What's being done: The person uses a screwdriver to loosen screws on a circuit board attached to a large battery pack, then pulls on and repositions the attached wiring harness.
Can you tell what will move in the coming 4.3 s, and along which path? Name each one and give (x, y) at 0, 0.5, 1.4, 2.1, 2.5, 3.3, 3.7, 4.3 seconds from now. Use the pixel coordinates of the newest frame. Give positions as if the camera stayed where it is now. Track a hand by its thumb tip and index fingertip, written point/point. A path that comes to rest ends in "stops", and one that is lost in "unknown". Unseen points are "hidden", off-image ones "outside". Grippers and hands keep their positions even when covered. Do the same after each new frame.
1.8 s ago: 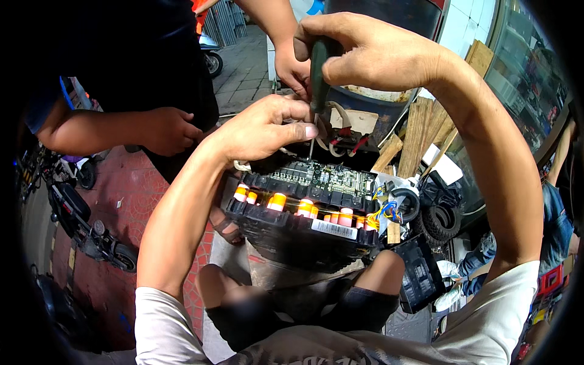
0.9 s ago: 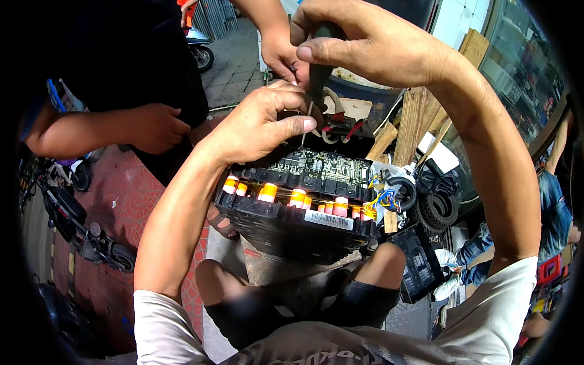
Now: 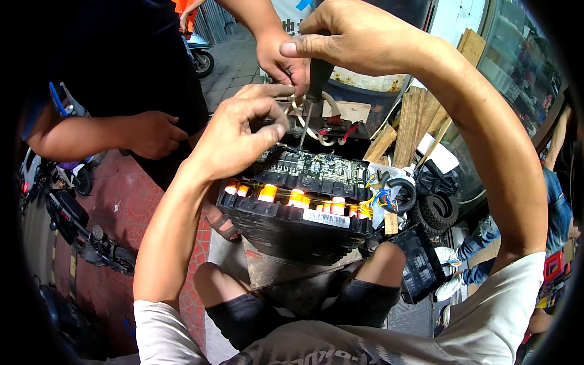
green-handled screwdriver: (315, 89) (311, 88) (312, 88) (314, 86) (354, 84) (396, 95) (377, 117) hidden
left hand: (281, 134)/(283, 127) (286, 154)/(293, 139) (293, 155)/(293, 142) (290, 153)/(289, 143) (285, 152)/(288, 142) (272, 147)/(279, 143) (270, 147)/(274, 140) (266, 139)/(270, 136)
right hand: (312, 54)/(311, 55) (302, 56)/(298, 61) (301, 53)/(310, 51) (308, 42)/(314, 42) (356, 31)/(360, 40) (415, 32)/(408, 54) (398, 55)/(395, 75) (298, 126)/(297, 117)

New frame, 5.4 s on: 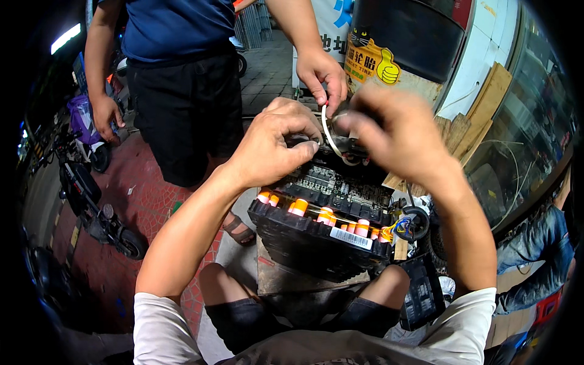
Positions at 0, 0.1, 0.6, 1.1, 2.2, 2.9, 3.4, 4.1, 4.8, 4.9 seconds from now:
green-handled screwdriver: (404, 173) (417, 141) (397, 113) hidden hidden hidden hidden hidden hidden hidden
left hand: (313, 147)/(314, 138) (319, 152)/(320, 144) (322, 166)/(321, 157) (326, 165)/(329, 161) (328, 150)/(326, 157) (345, 163)/(337, 167) (345, 153)/(351, 162) (346, 162)/(359, 185) (338, 150)/(355, 165) (339, 151)/(357, 165)
right hand: (351, 118)/(359, 108) (388, 63)/(388, 66) (422, 22)/(410, 30) (340, 162)/(329, 147) (347, 167)/(353, 151) (357, 174)/(372, 164) (359, 178)/(376, 164) (365, 198)/(391, 180) (354, 180)/(367, 162) (353, 180)/(366, 162)

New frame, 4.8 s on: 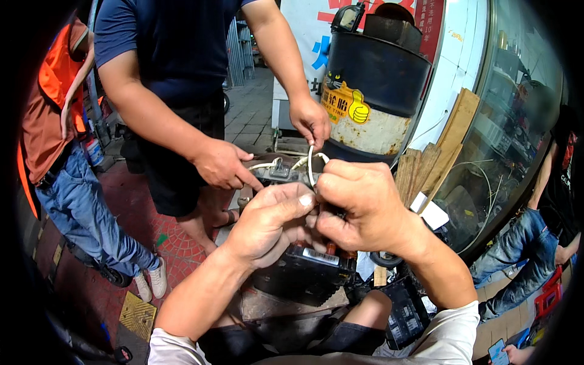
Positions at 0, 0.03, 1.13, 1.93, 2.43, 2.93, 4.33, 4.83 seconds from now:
green-handled screwdriver: hidden hidden hidden (356, 188) (365, 153) (358, 152) (316, 162) (314, 158)
left hand: (307, 192)/(321, 203) (308, 192)/(323, 202) (323, 209)/(334, 218) (300, 214)/(302, 207) (297, 218)/(296, 208) (298, 219)/(299, 207) (296, 205)/(292, 203) (302, 200)/(296, 199)
right hand: (320, 215)/(330, 200) (320, 215)/(329, 200) (364, 226)/(365, 213) (319, 201)/(317, 186) (481, 43)/(422, 46) (441, 45)/(391, 57) (313, 133)/(309, 120) (299, 134)/(308, 117)

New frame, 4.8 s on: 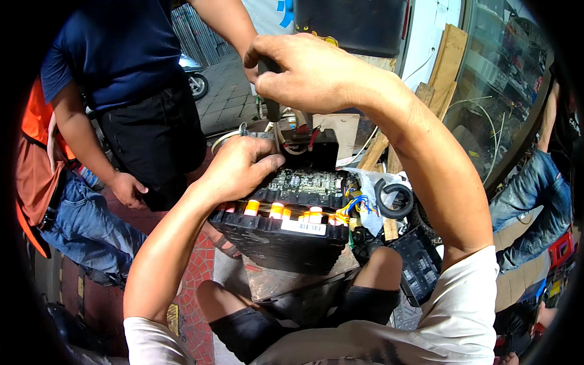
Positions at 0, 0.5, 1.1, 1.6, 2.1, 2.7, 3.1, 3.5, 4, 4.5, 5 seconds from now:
green-handled screwdriver: (273, 111) (266, 118) (273, 115) (272, 115) (282, 115) (276, 115) (279, 115) (270, 110) (256, 112) (274, 112) (318, 83)
white battery lead wire: (224, 138) (224, 138) (224, 138) (261, 125) (229, 138) (218, 142) (221, 140) (219, 141) (218, 141) (219, 141) hidden
left hand: (277, 161)/(272, 161) (276, 161)/(265, 166) (272, 169)/(269, 166) (253, 141)/(262, 140) (229, 161)/(234, 153) (244, 171)/(257, 160) (241, 168)/(254, 158) (240, 169)/(254, 154) (242, 168)/(254, 152) (249, 167)/(258, 155) (251, 167)/(251, 162)
right hand: (246, 88)/(258, 70) (259, 88)/(263, 77) (247, 96)/(276, 81) (251, 97)/(266, 76) (266, 96)/(282, 77) (260, 95)/(271, 78) (261, 94)/(270, 81) (254, 80)/(266, 72) (240, 81)/(253, 74) (265, 79)/(281, 73) (329, 40)/(343, 47)

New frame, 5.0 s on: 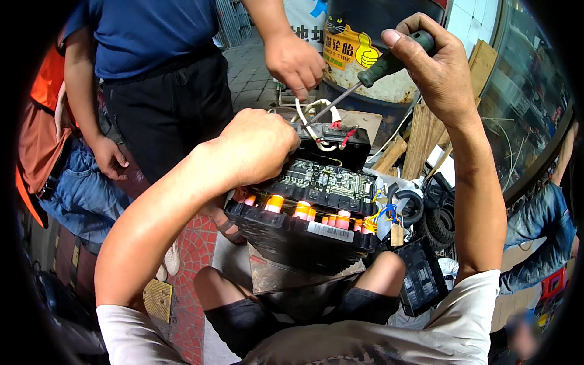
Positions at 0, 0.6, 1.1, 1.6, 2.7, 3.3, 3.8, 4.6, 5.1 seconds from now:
green-handled screwdriver: (367, 79) (382, 87) (419, 96) (437, 114) (319, 109) (308, 107) (285, 106) (279, 102) (283, 93)
left hand: (275, 157)/(276, 151) (277, 160)/(276, 154) (277, 158)/(276, 153) (272, 161)/(269, 154) (277, 152)/(282, 147) (282, 151)/(279, 148) (295, 132)/(284, 136) (291, 131)/(285, 138) (292, 127)/(279, 134)
right hand: (387, 37)/(397, 48) (408, 46)/(416, 57) (451, 65)/(449, 69) (471, 87)/(466, 88) (316, 77)/(331, 66) (318, 69)/(321, 60) (271, 12)/(262, 44) (268, 17)/(251, 28) (270, 17)/(259, 32)

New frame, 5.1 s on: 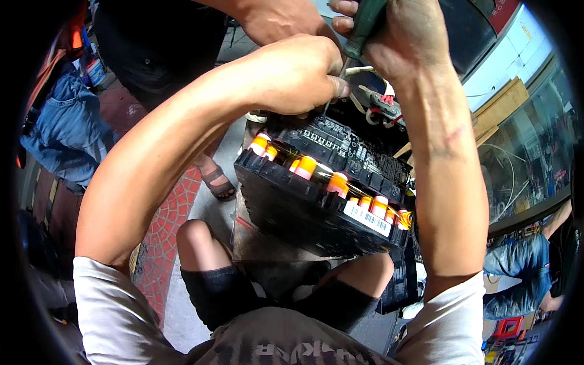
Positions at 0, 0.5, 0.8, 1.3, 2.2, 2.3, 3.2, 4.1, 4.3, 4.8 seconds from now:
green-handled screwdriver: (353, 48) (366, 57) (357, 52) (352, 53) (354, 53) (361, 55) (352, 50) (370, 58) (377, 60) (378, 60)
left hand: (344, 90)/(323, 93) (355, 93)/(330, 95) (345, 91)/(334, 95) (337, 90)/(337, 90) (346, 94)/(335, 92) (344, 96)/(334, 92) (322, 97)/(320, 93) (314, 119)/(311, 116) (319, 119)/(316, 116) (318, 118)/(312, 112)
right hand: outside outside outside outside outside outside outside (375, 13)/(361, 14) (388, 20)/(377, 19) (394, 19)/(370, 9)

